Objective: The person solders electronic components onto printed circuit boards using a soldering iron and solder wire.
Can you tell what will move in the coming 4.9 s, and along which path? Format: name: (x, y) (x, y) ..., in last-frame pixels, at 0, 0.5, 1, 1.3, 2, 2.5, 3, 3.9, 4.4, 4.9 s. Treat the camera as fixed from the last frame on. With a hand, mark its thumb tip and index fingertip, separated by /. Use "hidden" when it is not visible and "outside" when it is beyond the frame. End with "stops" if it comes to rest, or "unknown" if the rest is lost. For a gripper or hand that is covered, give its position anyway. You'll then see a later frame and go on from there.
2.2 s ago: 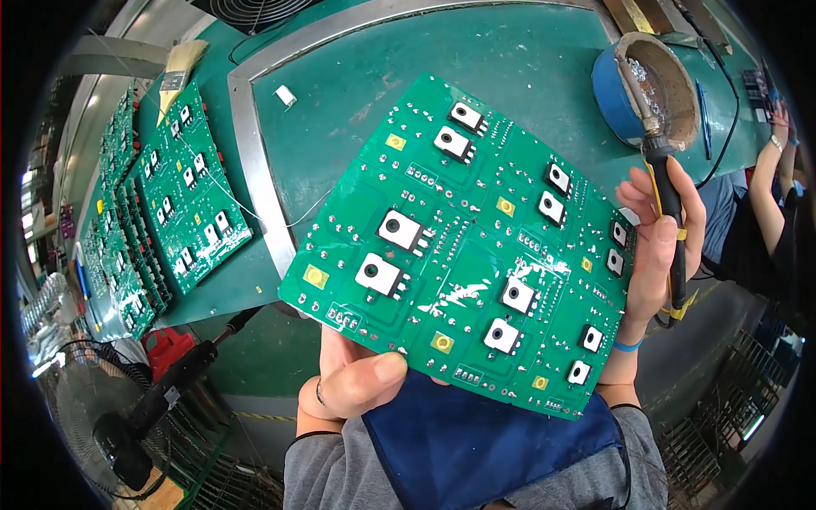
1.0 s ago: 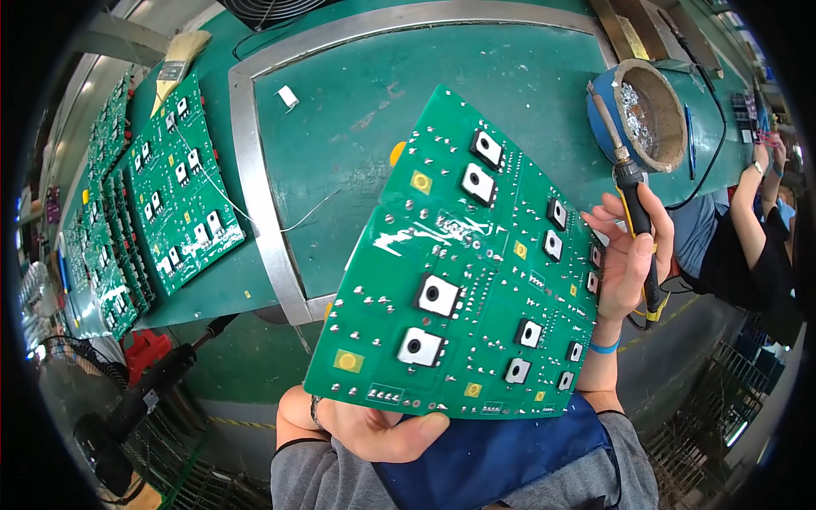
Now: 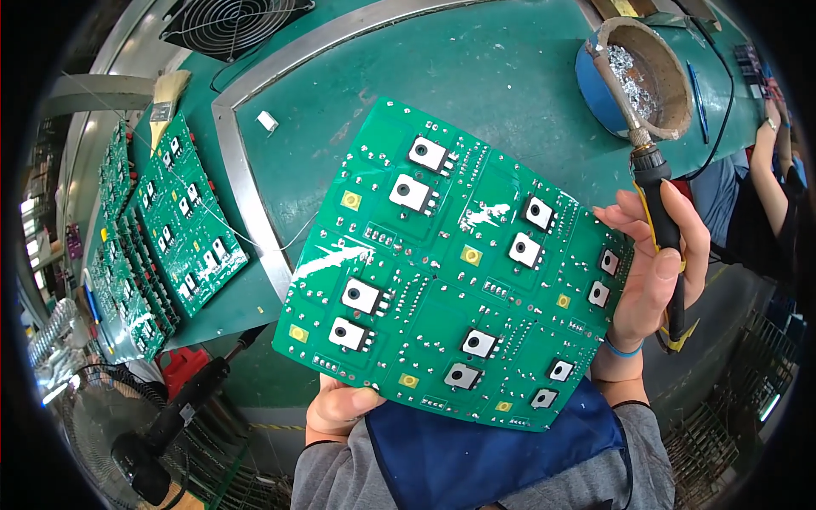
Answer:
green circuit board panel: (453, 270) (450, 277) (449, 277) (451, 279) (442, 286) (429, 291) (421, 292) (402, 292) (388, 253) (373, 266)
soldering iron with black and yellow handle: (651, 176) (639, 169) (638, 167) (620, 160) (607, 164) (619, 175) (636, 202) (599, 208) (605, 211) (577, 190)
right hand: (675, 253)/(661, 178) (667, 229)/(654, 169) (665, 227)/(649, 170) (652, 207)/(630, 159) (645, 213)/(623, 165) (653, 233)/(634, 178) (670, 282)/(646, 211) (550, 317)/(612, 227) (535, 326)/(616, 238) (493, 327)/(581, 227)

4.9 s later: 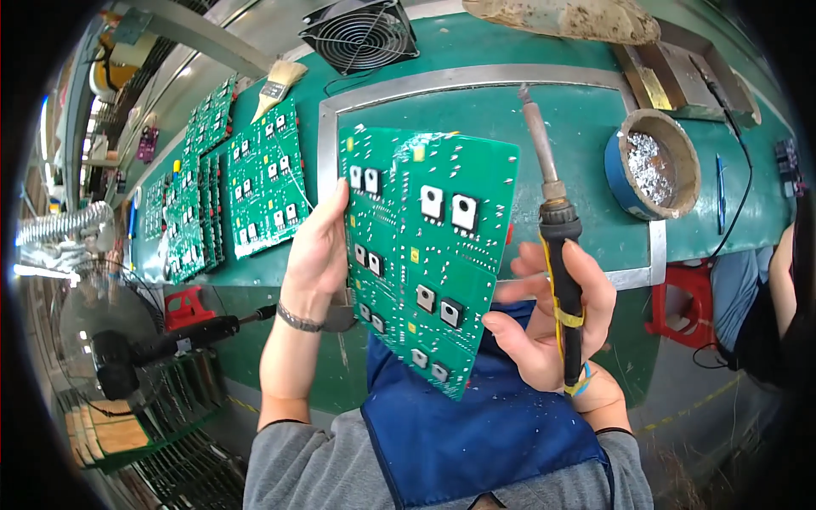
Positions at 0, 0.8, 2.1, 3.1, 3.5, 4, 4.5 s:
green circuit board panel: (411, 252) (402, 270) (404, 289) (412, 284) (416, 281) (425, 270) (432, 262)
soldering iron with black and yellow handle: (560, 227) (563, 234) (574, 267) (588, 264) (587, 262) (579, 239) (577, 230)
left hand: (336, 184)/(372, 169) (380, 171)/(407, 176) (383, 174)/(411, 181) (381, 173)/(407, 176) (391, 173)/(414, 181) (403, 164)/(420, 174) (416, 163)/(432, 174)
right hand: (482, 323)/(552, 246) (463, 329)/(575, 236) (452, 372)/(590, 278) (472, 359)/(606, 292) (474, 361)/(604, 279) (487, 339)/(612, 231) (511, 311)/(605, 216)

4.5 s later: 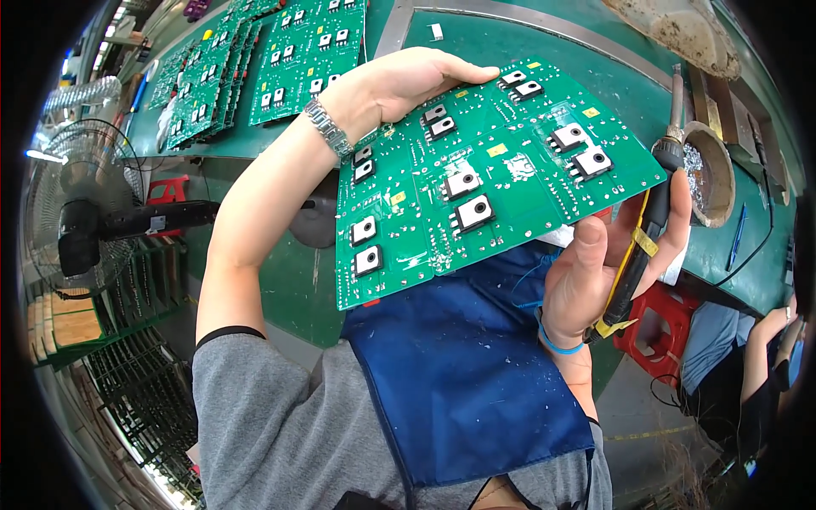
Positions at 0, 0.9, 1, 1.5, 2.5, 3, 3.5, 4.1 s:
green circuit board panel: (491, 163) (506, 145) (506, 145) (524, 148) (520, 136) (517, 126) (517, 123) (518, 119)
soldering iron with black and yellow handle: (664, 168) (660, 167) (660, 167) (676, 174) (662, 167) (655, 183) stops
left hand: (495, 72)/(503, 90) (481, 49)/(499, 69) (482, 49)/(499, 70) (469, 58)/(494, 76) (439, 53)/(465, 68) (428, 50)/(455, 63) (433, 49)/(463, 63) (428, 39)/(459, 53)
right hand: (591, 223)/(679, 175) (578, 212)/(672, 178) (578, 211)/(673, 178) (630, 191)/(688, 181) (641, 190)/(674, 171) (638, 233)/(662, 192) (635, 223)/(662, 185) (631, 221)/(666, 187)

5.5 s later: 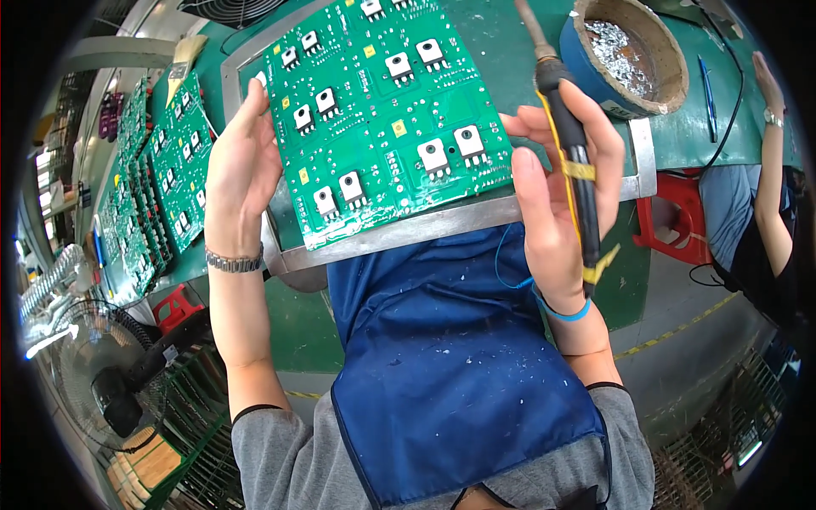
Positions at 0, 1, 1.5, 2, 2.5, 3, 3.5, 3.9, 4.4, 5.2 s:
green circuit board panel: (372, 105) (387, 91) stops
soldering iron with black and yellow handle: (556, 92) (677, 173) (640, 192) (586, 236) (566, 229) (561, 224) (559, 222) (570, 229) (696, 181) (673, 199)
thin silver solder wire: hidden (173, 116) (248, 98) (263, 100) (273, 105) (274, 106) (274, 108) (269, 106) (266, 107) (208, 116)
left hand: (256, 89)/(294, 79) (248, 174)/(249, 164) (402, 206)/(421, 175) (433, 196)/(446, 167) (441, 195)/(457, 166) (444, 196)/(459, 165) (444, 192)/(456, 166) (436, 191)/(448, 162) (434, 193)/(449, 165) (333, 179)/(339, 151)
right hand: (524, 157)/(567, 90) (699, 204)/(697, 173) (655, 237)/(661, 198) (603, 269)/(617, 233) (588, 253)/(595, 220) (585, 248)/(589, 215) (586, 248)/(589, 212) (607, 255)/(600, 227) (720, 205)/(710, 181) (703, 245)/(691, 198)

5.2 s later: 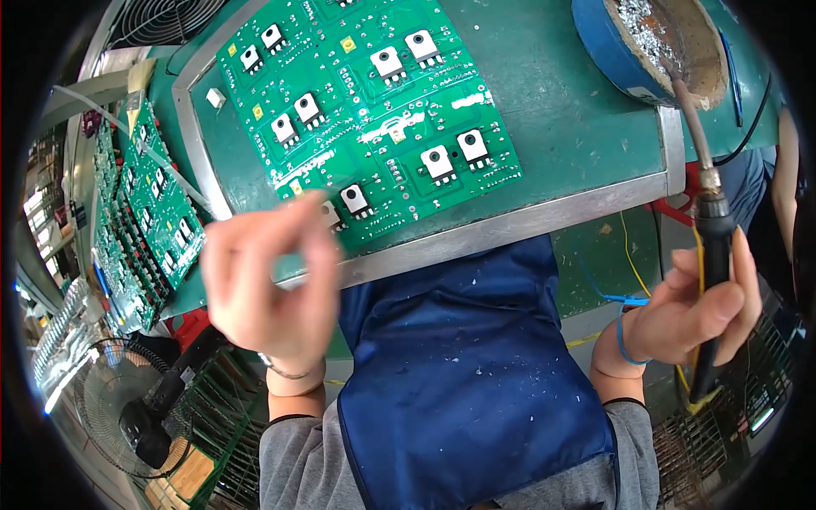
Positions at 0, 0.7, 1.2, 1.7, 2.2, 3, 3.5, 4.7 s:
green circuit board panel: (357, 96) (352, 113) (352, 100) (386, 82) (406, 60) (412, 58) (422, 66) (415, 81)
soldering iron with black and yellow handle: (713, 223) (559, 124) (589, 110) (621, 106) (628, 105) (621, 119) (625, 113) (636, 117)
thin silver solder wire: (159, 159) (178, 227) stops
left hand: (306, 216)/(303, 188) (291, 223)/(265, 171) (275, 223)/(264, 168) (264, 208)/(298, 148) (278, 203)/(323, 125) (356, 223)/(355, 131) (389, 252)/(371, 152) (387, 272)/(368, 163)
right hand: (741, 294)/(729, 218) (500, 195)/(545, 129) (525, 182)/(591, 111) (580, 160)/(630, 106) (606, 146)/(640, 102) (613, 146)/(629, 106) (616, 150)/(630, 111) (618, 158)/(638, 118)

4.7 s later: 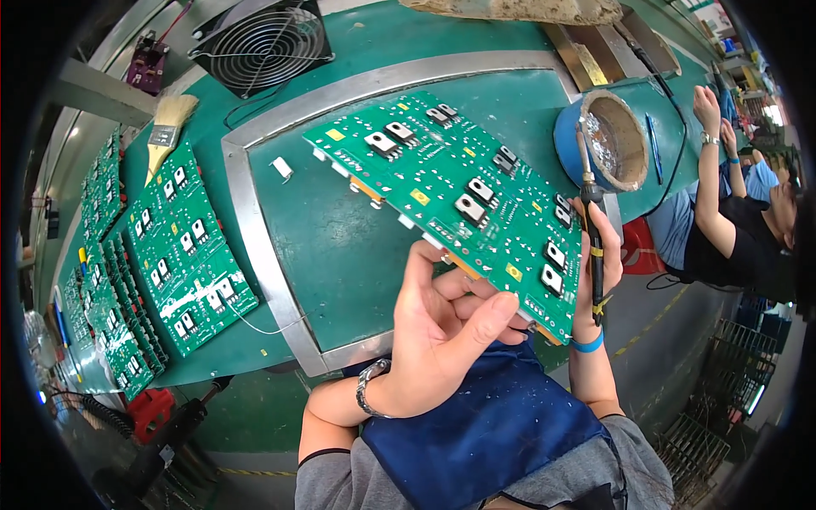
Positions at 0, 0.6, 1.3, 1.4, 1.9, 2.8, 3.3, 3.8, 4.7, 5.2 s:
green circuit board panel: (474, 191) (457, 201) (454, 209) (449, 211) (383, 232) (389, 227) stops
soldering iron with black and yellow handle: (592, 204) (588, 205) (596, 204) (596, 204) (552, 280) (618, 260) (532, 283) (527, 280) (531, 277) (532, 276)
left hand: (505, 300)/(468, 243) (479, 301)/(447, 237) (406, 301)/(400, 236) (394, 303)/(386, 238) (349, 321)/(316, 278) (440, 329)/(453, 218) (432, 329)/(450, 219) (434, 328)/(449, 222) (454, 334)/(444, 220) (457, 334)/(444, 220)
right hand: (582, 231)/(593, 205) (576, 232)/(590, 208) (568, 240)/(597, 215) (567, 243)/(597, 217) (536, 320)/(560, 287) (624, 299)/(640, 254) (561, 313)/(548, 297) (557, 313)/(547, 292) (558, 318)/(550, 290) (562, 317)/(552, 290)

